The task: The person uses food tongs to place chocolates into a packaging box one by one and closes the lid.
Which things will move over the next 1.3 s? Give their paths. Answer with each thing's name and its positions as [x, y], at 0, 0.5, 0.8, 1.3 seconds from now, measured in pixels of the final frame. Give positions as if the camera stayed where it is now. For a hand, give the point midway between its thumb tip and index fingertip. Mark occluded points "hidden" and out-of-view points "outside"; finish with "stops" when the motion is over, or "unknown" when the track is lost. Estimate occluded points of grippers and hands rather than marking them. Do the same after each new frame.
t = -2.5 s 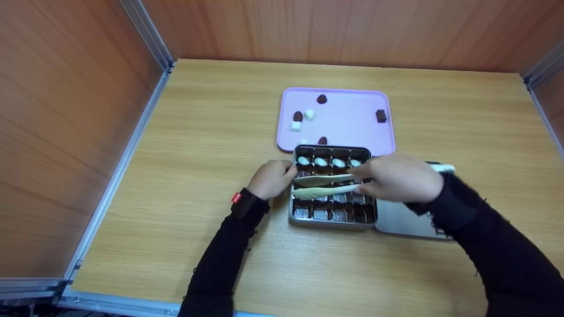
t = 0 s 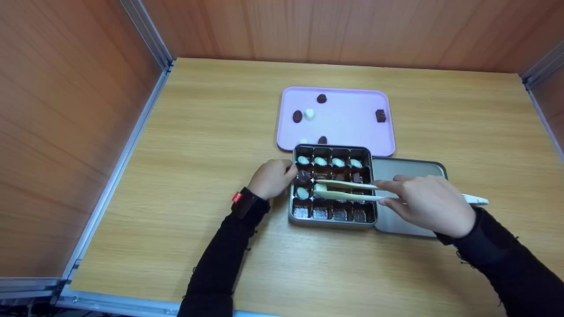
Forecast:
pale green food tongs: [381, 193] [375, 189] [374, 187] [373, 161]
right hand: [374, 193] [366, 190] [365, 188] [364, 163]

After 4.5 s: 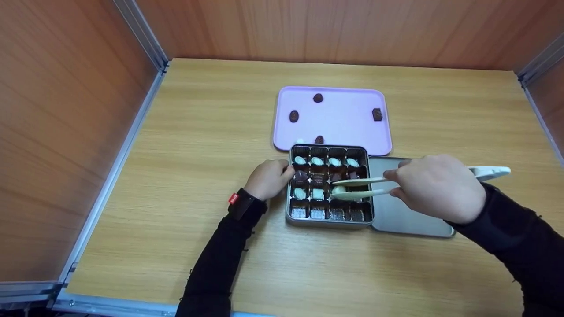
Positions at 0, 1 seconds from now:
pale green food tongs: [397, 184] [390, 154]
right hand: [387, 189] [384, 155]

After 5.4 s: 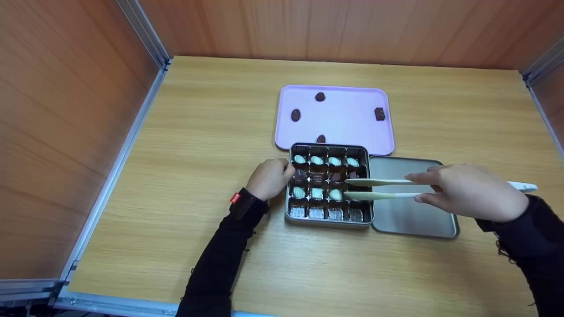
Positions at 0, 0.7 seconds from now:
pale green food tongs: [420, 188] [399, 146]
right hand: [410, 191] [391, 147]

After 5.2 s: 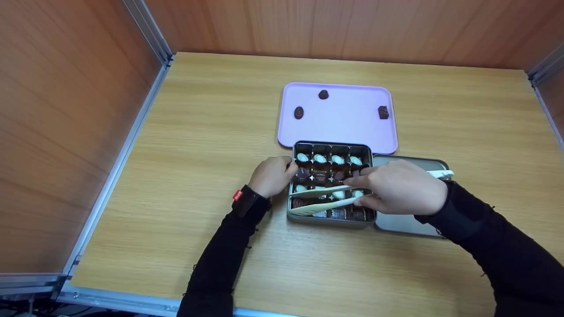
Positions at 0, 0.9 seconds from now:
pale green food tongs: [357, 193] [368, 173]
right hand: [347, 195] [361, 173]

